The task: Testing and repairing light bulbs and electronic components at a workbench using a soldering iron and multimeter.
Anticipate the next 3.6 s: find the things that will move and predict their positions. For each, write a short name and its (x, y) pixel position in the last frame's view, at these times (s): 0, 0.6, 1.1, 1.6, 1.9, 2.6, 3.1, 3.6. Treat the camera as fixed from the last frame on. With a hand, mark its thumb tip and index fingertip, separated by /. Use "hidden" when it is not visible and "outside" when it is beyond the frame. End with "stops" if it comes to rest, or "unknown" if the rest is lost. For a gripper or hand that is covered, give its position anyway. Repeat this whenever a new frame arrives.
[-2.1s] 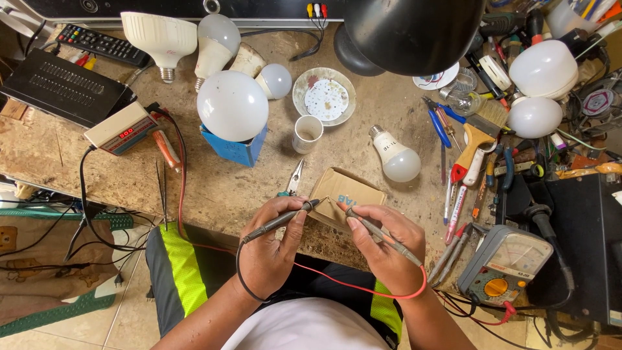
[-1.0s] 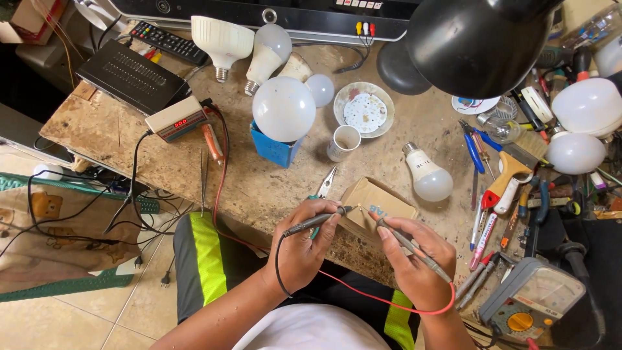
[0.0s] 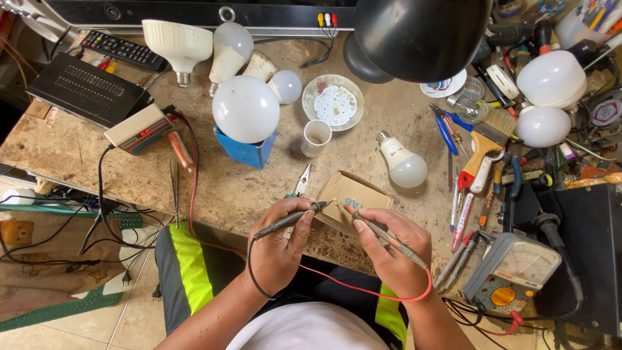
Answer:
black test probe: (289, 220) (290, 220) (288, 220) (286, 215) (282, 212) (285, 215) (286, 214) (281, 206)
red-tipped test probe with red lead: (387, 236) (386, 234) (391, 238) (389, 238) (397, 234) (372, 183) (377, 185) (382, 171)
left hand: (309, 214)/(308, 207) (310, 214)/(310, 209) (308, 216)/(308, 208) (308, 213)/(307, 206) (303, 208)/(305, 204) (306, 212)/(307, 206) (301, 208)/(300, 202) (297, 204)/(299, 200)
right hand: (359, 224)/(360, 215) (360, 223)/(361, 214) (364, 225)/(366, 214) (361, 227)/(362, 217) (369, 220)/(373, 209) (337, 200)/(345, 168) (339, 201)/(344, 169) (348, 188)/(358, 160)

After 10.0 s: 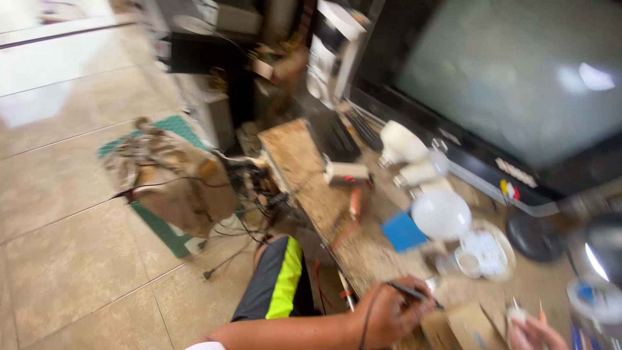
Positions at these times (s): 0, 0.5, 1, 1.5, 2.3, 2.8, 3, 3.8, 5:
black test probe: (413, 294) (433, 331) (440, 338) stops
red-tipped test probe with red lead: (543, 321) outside outside outside outside outside outside outside outside
left hand: (431, 306)/(430, 305) (457, 343)/(457, 334) outside/(461, 342) outside/(462, 342) outside/(462, 344) outside/(465, 345) outside/(467, 344) outside/(466, 346) outside/(462, 342)
right hand: (511, 321)/(526, 309) outside outside outside outside outside outside stops

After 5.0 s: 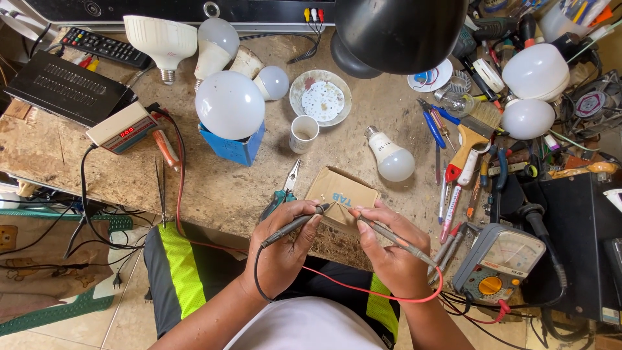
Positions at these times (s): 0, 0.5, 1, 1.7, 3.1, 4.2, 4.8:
red-tipped test probe with red lead: (393, 236) (392, 235) (392, 236) (392, 236) (390, 234) (401, 237) (404, 228)

